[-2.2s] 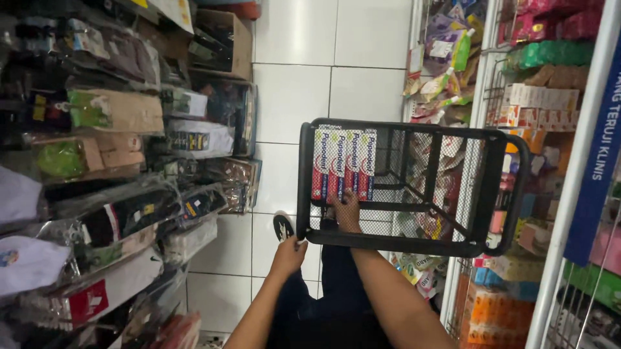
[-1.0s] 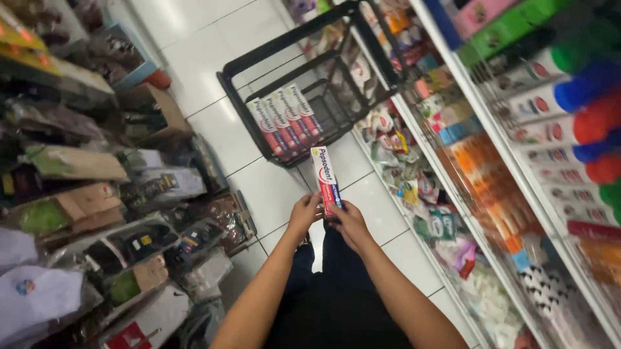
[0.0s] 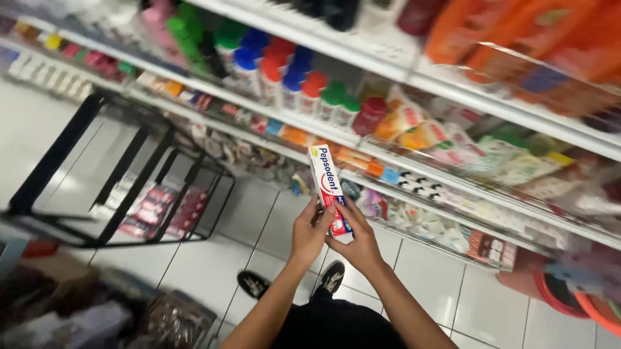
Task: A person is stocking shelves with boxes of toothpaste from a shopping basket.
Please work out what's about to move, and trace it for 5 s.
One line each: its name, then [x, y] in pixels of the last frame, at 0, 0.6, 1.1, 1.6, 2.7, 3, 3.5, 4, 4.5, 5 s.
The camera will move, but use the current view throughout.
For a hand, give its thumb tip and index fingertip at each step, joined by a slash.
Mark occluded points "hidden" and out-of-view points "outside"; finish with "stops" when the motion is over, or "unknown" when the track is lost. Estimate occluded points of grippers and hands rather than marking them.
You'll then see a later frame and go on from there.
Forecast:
red and white Pepsodent toothpaste box: [330, 192] [478, 195] outside hidden hidden hidden hidden hidden hidden hidden
left hand: [337, 204]/[319, 194] [495, 243]/[479, 191] outside unknown
right hand: [324, 237]/[334, 201] [462, 268]/[509, 240] outside unknown

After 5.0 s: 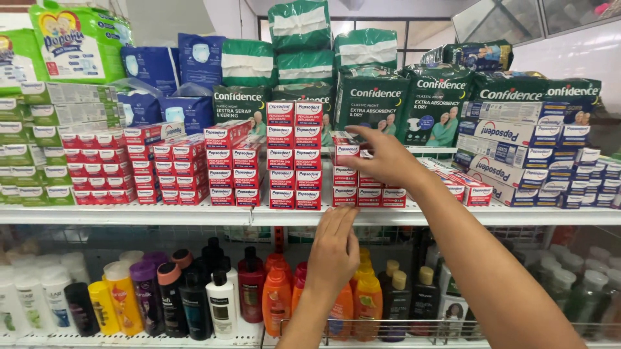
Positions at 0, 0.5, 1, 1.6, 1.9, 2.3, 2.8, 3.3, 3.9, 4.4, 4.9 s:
red and white Pepsodent toothpaste box: [346, 150] [331, 158] stops
left hand: [352, 232]/[358, 209] [348, 231]/[356, 208] outside unknown
right hand: [340, 161]/[345, 131] [356, 130]/[361, 116] outside/[265, 348] outside outside outside outside outside outside outside outside

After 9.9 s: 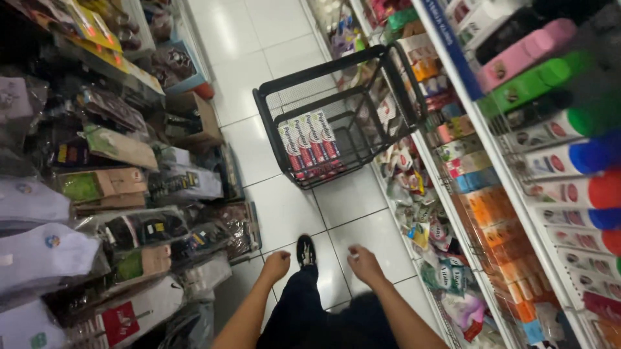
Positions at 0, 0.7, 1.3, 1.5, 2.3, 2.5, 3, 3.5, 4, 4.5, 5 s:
red and white Pepsodent toothpaste box: [325, 135] [325, 135] [324, 130] [324, 125] [351, 153] [361, 168] [389, 223] [543, 327] outside hidden hidden
left hand: [288, 258]/[290, 255] [300, 245]/[301, 245] [332, 223]/[335, 222] [325, 227]/[327, 227] [338, 207]/[339, 208] [345, 201]/[346, 204] [388, 225]/[377, 222] [525, 330]/[496, 286] outside unknown
right hand: [348, 257]/[349, 249] [335, 175]/[341, 160] [327, 163]/[338, 150] [328, 156]/[339, 145] [347, 180]/[354, 169] [353, 194]/[364, 183] [370, 241]/[382, 234] outside/[525, 338] outside unknown

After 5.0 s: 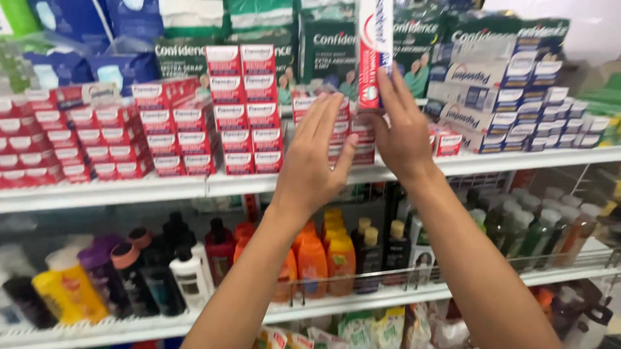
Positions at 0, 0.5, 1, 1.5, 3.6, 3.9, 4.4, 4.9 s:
red and white Pepsodent toothpaste box: [376, 48] [360, 96] [359, 100] [360, 100] hidden hidden hidden hidden
left hand: [353, 138]/[342, 97] [348, 107]/[343, 89] [341, 109]/[340, 93] [341, 109]/[339, 92] unknown
right hand: [368, 108]/[383, 69] [355, 107]/[363, 80] [355, 112]/[359, 81] [356, 110]/[365, 85] outside outside outside outside

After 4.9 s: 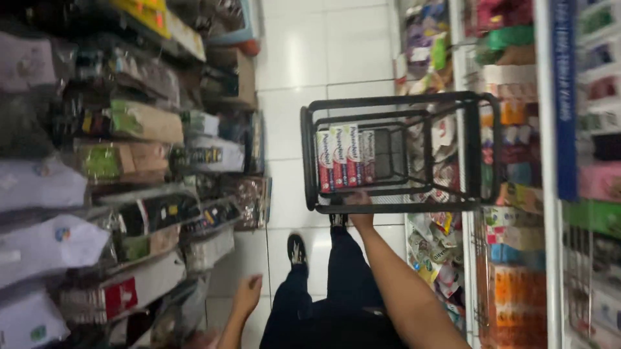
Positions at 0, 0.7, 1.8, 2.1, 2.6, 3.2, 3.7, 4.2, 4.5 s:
red and white Pepsodent toothpaste box: [353, 156] [352, 153] [359, 204] [345, 244] [366, 307] outside outside hidden hidden
left hand: [260, 280]/[260, 278] [272, 296]/[275, 293] [291, 254]/[294, 250] [301, 261]/[304, 258] [365, 284]/[363, 272] outside outside unknown
right hand: [349, 198]/[352, 195] [347, 177]/[366, 175] [355, 214]/[358, 219] [341, 251]/[343, 255] [352, 321]/[361, 312] outside outside unknown

